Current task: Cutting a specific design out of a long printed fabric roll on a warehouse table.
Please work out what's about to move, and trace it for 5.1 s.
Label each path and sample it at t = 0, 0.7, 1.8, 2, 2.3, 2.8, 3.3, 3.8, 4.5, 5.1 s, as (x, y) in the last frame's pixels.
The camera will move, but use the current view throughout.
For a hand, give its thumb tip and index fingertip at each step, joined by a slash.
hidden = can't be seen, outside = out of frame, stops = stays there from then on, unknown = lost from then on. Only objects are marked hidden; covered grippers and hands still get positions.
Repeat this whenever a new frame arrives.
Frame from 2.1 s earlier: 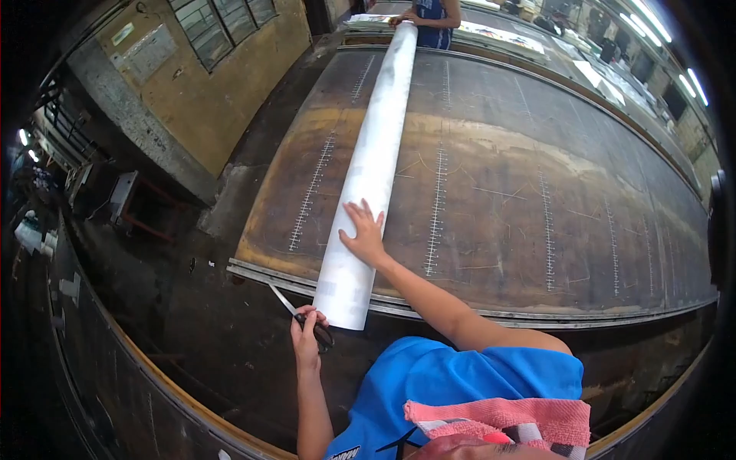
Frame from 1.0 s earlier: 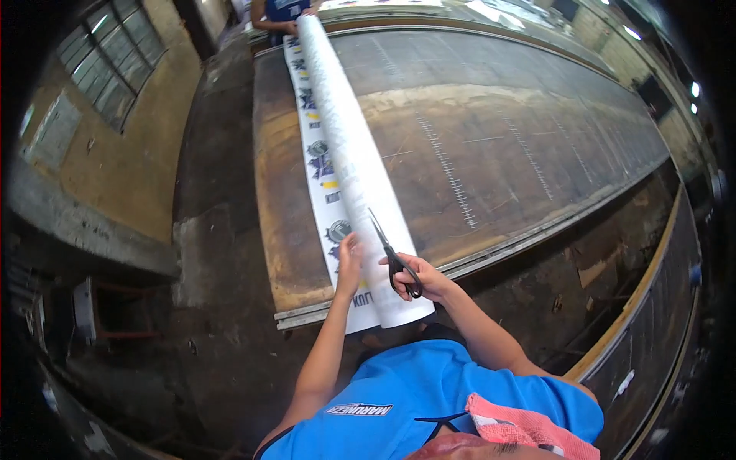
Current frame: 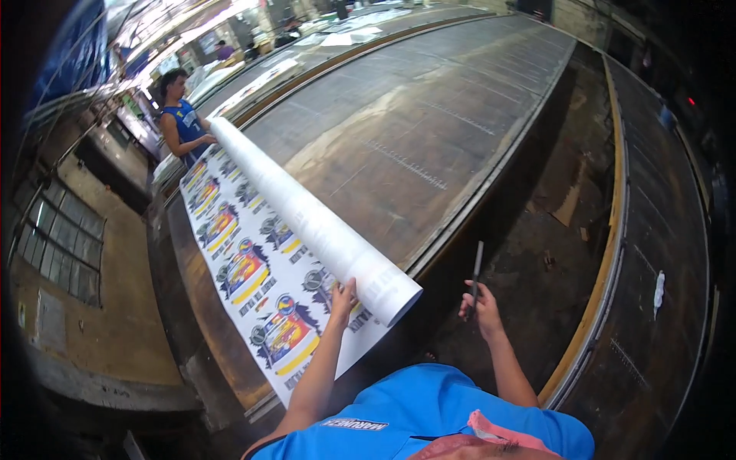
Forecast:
black-handled scissors: (475, 285) (535, 245) (580, 197) (590, 178) (594, 147) (590, 179) (597, 142) (599, 116) (598, 101) (597, 91)
white printed fabric roll: (305, 224) (370, 169) (462, 93) (477, 83) (495, 72) (512, 60) (525, 51) (536, 47) (544, 41) (549, 39)
left hand: (352, 280)/(343, 279) (399, 200)/(395, 208) (488, 119)/(481, 129) (503, 107)/(497, 118) (520, 95)/(513, 103) (533, 78)/(529, 87) (541, 66)/(540, 73) (553, 60)/(547, 63) (559, 52)/(548, 53) (561, 48)/(553, 49)
right hand: (467, 297)/(467, 284) (530, 246)/(531, 243) (575, 197)/(577, 199) (587, 177)/(588, 178) (591, 148)/(593, 148) (590, 177)/(590, 180) (588, 168)/(588, 169) (598, 115)/(598, 118) (598, 120)/(598, 124) (596, 90)/(597, 92)

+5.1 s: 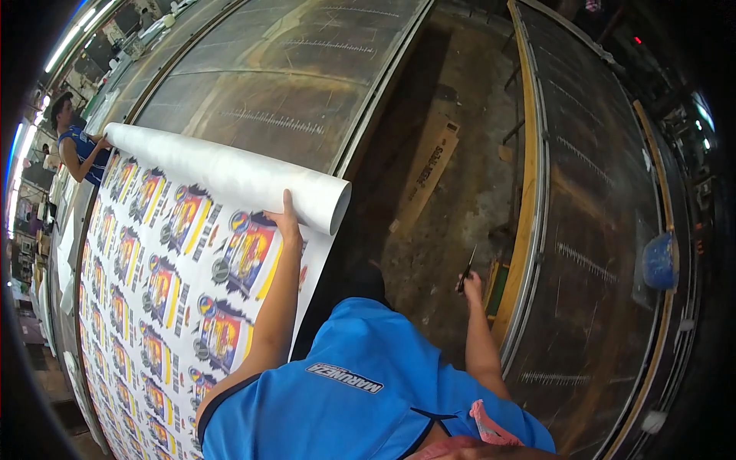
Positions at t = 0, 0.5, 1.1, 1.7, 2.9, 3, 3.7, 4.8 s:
black-handled scissors: (466, 273) hidden hidden (486, 82) (492, 30) (491, 29) (493, 18) (456, 2)
white printed fabric roll: (224, 175) (282, 82) (332, 22) (370, 1) outside outside outside outside
left hand: (288, 191)/(265, 198) (330, 98)/(301, 117) (372, 30)/(349, 45) (397, 9)/(377, 22) outside outside outside outside
right hand: (461, 276)/(463, 273) (466, 247)/(467, 248) (490, 146)/(489, 147) (483, 83)/(483, 83) (491, 32)/(491, 33) (490, 30)/(490, 30) (491, 17)/(492, 19) (458, 3)/(455, 3)

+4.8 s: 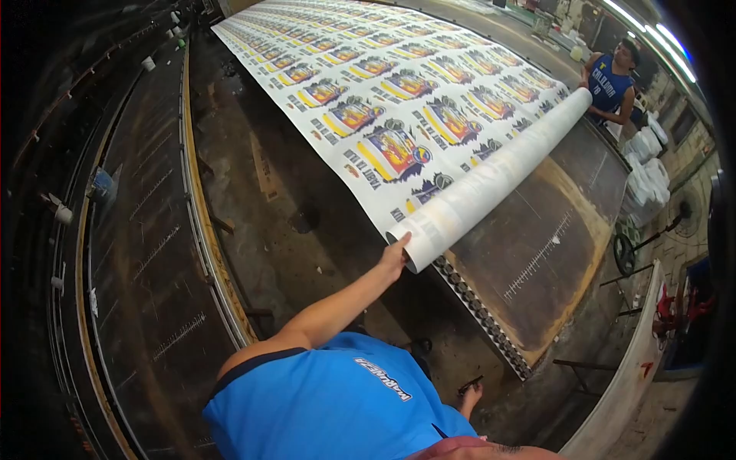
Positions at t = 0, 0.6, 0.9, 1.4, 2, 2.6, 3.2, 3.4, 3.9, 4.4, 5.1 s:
black-handled scissors: (473, 383) (473, 384) (491, 234) (442, 145) (434, 154) (360, 94) (340, 80) (344, 79) (298, 47) (281, 41) (281, 35)
white printed fabric roll: (497, 178) (490, 175) (477, 172) (440, 131) stops
left hand: (410, 234)/(414, 236) (399, 239)/(406, 245) (395, 261)/(401, 263) (247, 208)/(252, 207) (253, 244)/(257, 249) (242, 188)/(245, 193) (228, 156)/(230, 158) (228, 136)/(229, 138) (221, 110)/(223, 111) (210, 104)/(212, 107) (209, 77)/(210, 79)
right hand: (467, 383)/(474, 380) (465, 379)/(477, 379) (486, 233)/(502, 223) (438, 149)/(445, 143) (432, 154)/(443, 148) (358, 97)/(366, 91) (336, 84)/(343, 76) (340, 82)/(348, 77) (296, 50)/(301, 45) (281, 42)/(286, 38) (279, 37)/(283, 33)

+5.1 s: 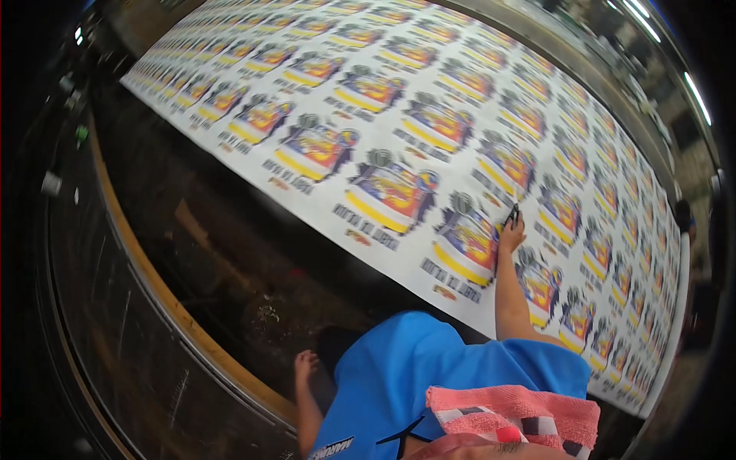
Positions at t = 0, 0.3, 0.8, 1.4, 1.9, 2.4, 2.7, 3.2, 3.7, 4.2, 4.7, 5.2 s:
black-handled scissors: (514, 214) (377, 147) (290, 127) (257, 91) (190, 84) (184, 83) (179, 71) (147, 77) (145, 77) (139, 73) (121, 80) (114, 95)
white printed fabric roll: (483, 155) (483, 155) (483, 155) (483, 155) (483, 155) (483, 155) (483, 155) (483, 155) (483, 155) (483, 155) (136, 66) (134, 68)
left hand: (311, 353)/(312, 351) (278, 331)/(281, 331) (203, 275)/(208, 275) (131, 149)/(134, 146) (112, 135)/(115, 133) (115, 116)/(118, 115) (110, 110)/(112, 108) (104, 110)/(107, 110) (108, 97)/(111, 97) (120, 89)/(122, 90) stops
right hand: (509, 218)/(520, 210) (379, 158)/(384, 143) (291, 129)/(298, 117) (253, 96)/(261, 90) (189, 86)/(193, 79) (182, 86)/(186, 79) (177, 74)/(182, 69) (146, 80)/(148, 75) (145, 79)/(146, 73) (137, 75)/(139, 71) (118, 84)/(121, 80) (113, 96)/(116, 95)

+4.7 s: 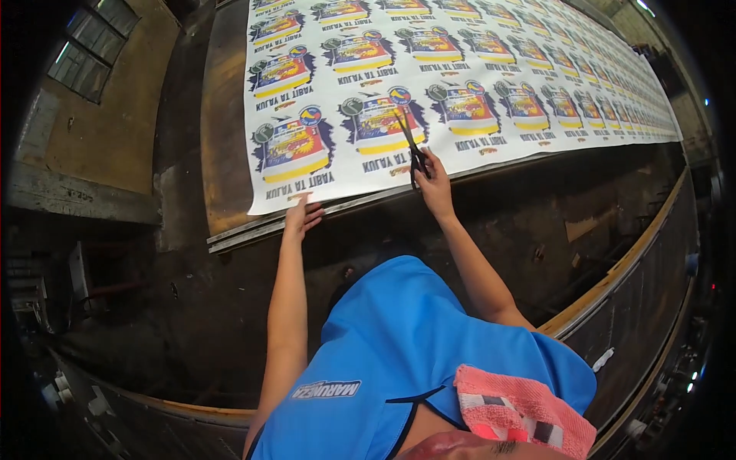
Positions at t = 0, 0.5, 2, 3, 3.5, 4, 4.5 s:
black-handled scissors: (414, 152) (408, 225) (350, 149) (320, 46) (316, 43) (407, 59) (462, 176)
white printed fabric roll: (437, 86) (405, 97) (375, 111) (352, 89) (344, 87) (376, 91) (396, 96)
left hand: (304, 195)/(309, 197) (311, 203)/(314, 201) (310, 208)/(315, 219) (312, 242)/(314, 247) (306, 237)/(310, 256) (331, 166)/(311, 149) (342, 161)/(318, 138)
right hand: (414, 172)/(422, 151) (407, 234)/(409, 221) (347, 147)/(345, 135) (317, 35)/(316, 35) (314, 37)/(311, 35) (408, 63)/(402, 64) (465, 177)/(459, 178)

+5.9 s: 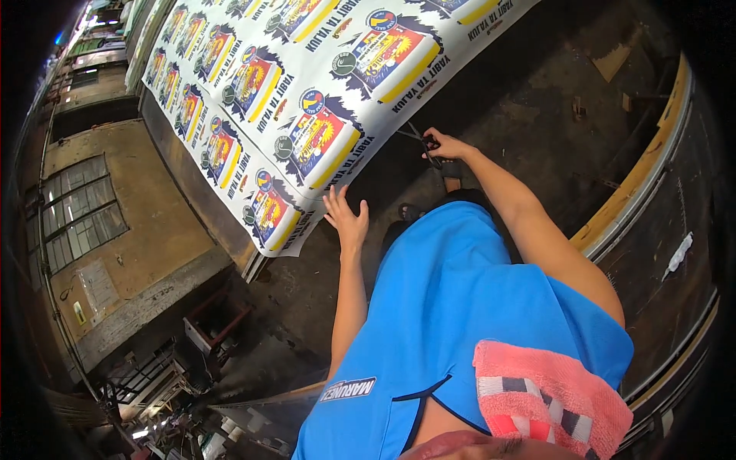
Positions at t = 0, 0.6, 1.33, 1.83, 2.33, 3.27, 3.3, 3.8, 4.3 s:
black-handled scissors: (424, 141) (417, 159) (387, 130) (372, 113) (301, 57) (235, 20) (237, 22) (286, 24) (404, 6)
white printed fabric roll: (316, 92) (327, 97) (340, 89) (317, 78) (283, 73) (274, 89) (275, 88) (291, 70) (319, 50)
left hand: (364, 203)/(344, 186) (376, 168)/(358, 137) (371, 177)/(377, 143) (359, 172)/(372, 146) (347, 161)/(362, 167) (346, 138)/(376, 146) (346, 135)/(377, 143) (395, 144)/(399, 148) (389, 152)/(380, 148)
right hand: (423, 157)/(425, 137) (421, 170)/(412, 157) (384, 136)/(377, 120) (371, 118)/(364, 103) (297, 59)/(297, 53) (235, 17)/(233, 19) (237, 20)/(236, 21) (287, 22)/(290, 25) (412, 8)/(407, 6)

